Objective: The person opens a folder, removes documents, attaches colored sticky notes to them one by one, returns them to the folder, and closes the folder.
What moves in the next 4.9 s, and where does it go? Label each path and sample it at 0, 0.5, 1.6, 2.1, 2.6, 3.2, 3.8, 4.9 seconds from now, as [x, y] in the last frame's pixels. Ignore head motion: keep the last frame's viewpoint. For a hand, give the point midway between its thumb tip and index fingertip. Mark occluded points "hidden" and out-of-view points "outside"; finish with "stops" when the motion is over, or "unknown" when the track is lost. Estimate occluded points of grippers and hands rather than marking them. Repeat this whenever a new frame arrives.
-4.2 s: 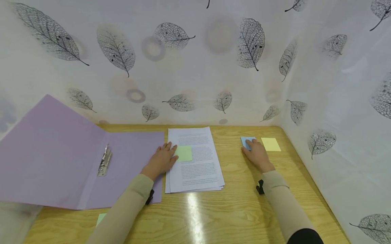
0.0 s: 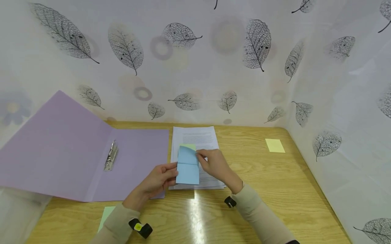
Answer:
blue sticky note pad: [188, 174] [186, 176] hidden [86, 218] stops
single blue sticky note: [188, 155] [187, 155] [204, 145] [204, 146] [203, 146] [202, 146] [197, 150] [187, 164]
right hand: [195, 155] [196, 153] [210, 148] [210, 149] [209, 149] [208, 149] [203, 152] [196, 162]

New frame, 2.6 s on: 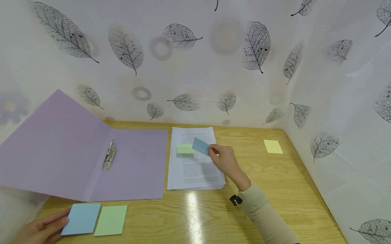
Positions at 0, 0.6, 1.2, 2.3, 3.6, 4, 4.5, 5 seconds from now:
single blue sticky note: [202, 146] [201, 147] [196, 150] [186, 164] [206, 164] stops
left hand: [71, 217] [74, 211] [152, 167] [178, 154] [203, 166] stops
right hand: [208, 149] [207, 150] [202, 153] [194, 162] [209, 156] stops

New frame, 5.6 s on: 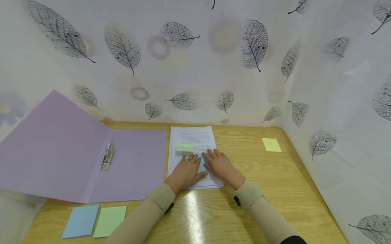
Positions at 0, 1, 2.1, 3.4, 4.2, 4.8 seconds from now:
yellow sticky note pad: [271, 144] [271, 144] [271, 144] [271, 144] [271, 145] [245, 144]
right hand: [203, 160] [208, 161] [208, 158] [221, 152] [268, 147] [244, 147]

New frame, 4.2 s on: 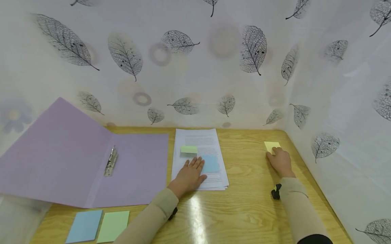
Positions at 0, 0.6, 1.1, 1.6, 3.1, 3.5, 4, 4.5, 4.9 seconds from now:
yellow sticky note pad: [273, 148] [247, 147] [214, 151] [198, 158] [185, 172] [187, 175] [189, 176] [191, 179] [190, 180]
right hand: [271, 150] [247, 151] [215, 157] [196, 166] [190, 176] [194, 169] [196, 164] stops

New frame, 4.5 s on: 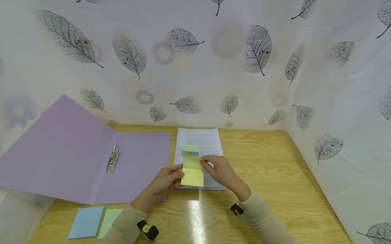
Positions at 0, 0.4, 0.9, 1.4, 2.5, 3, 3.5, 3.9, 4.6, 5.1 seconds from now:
yellow sticky note pad: [192, 178] [192, 179] [190, 184] [182, 197] [161, 218] stops
single yellow sticky note: [192, 162] [192, 163] [190, 164] [201, 154] [199, 156] [198, 156] [198, 157] [194, 161] [190, 166] [192, 171]
left hand: [183, 169] [183, 171] [181, 178] [174, 191] [151, 212] [149, 213] [150, 206] [169, 177] [183, 160] [184, 160]
right hand: [199, 162] [199, 163] [198, 164] [208, 156] [206, 158] [204, 158] [205, 159] [200, 164] [197, 171] [196, 163]

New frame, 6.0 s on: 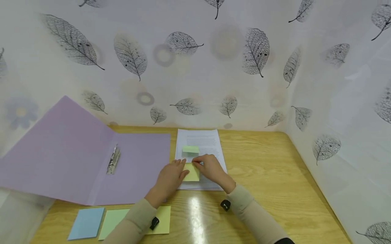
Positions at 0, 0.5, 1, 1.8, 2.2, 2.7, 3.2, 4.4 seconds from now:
right hand: [191, 163] [192, 163] [192, 164] [193, 164] [192, 166] [191, 172] [194, 170] [194, 171]

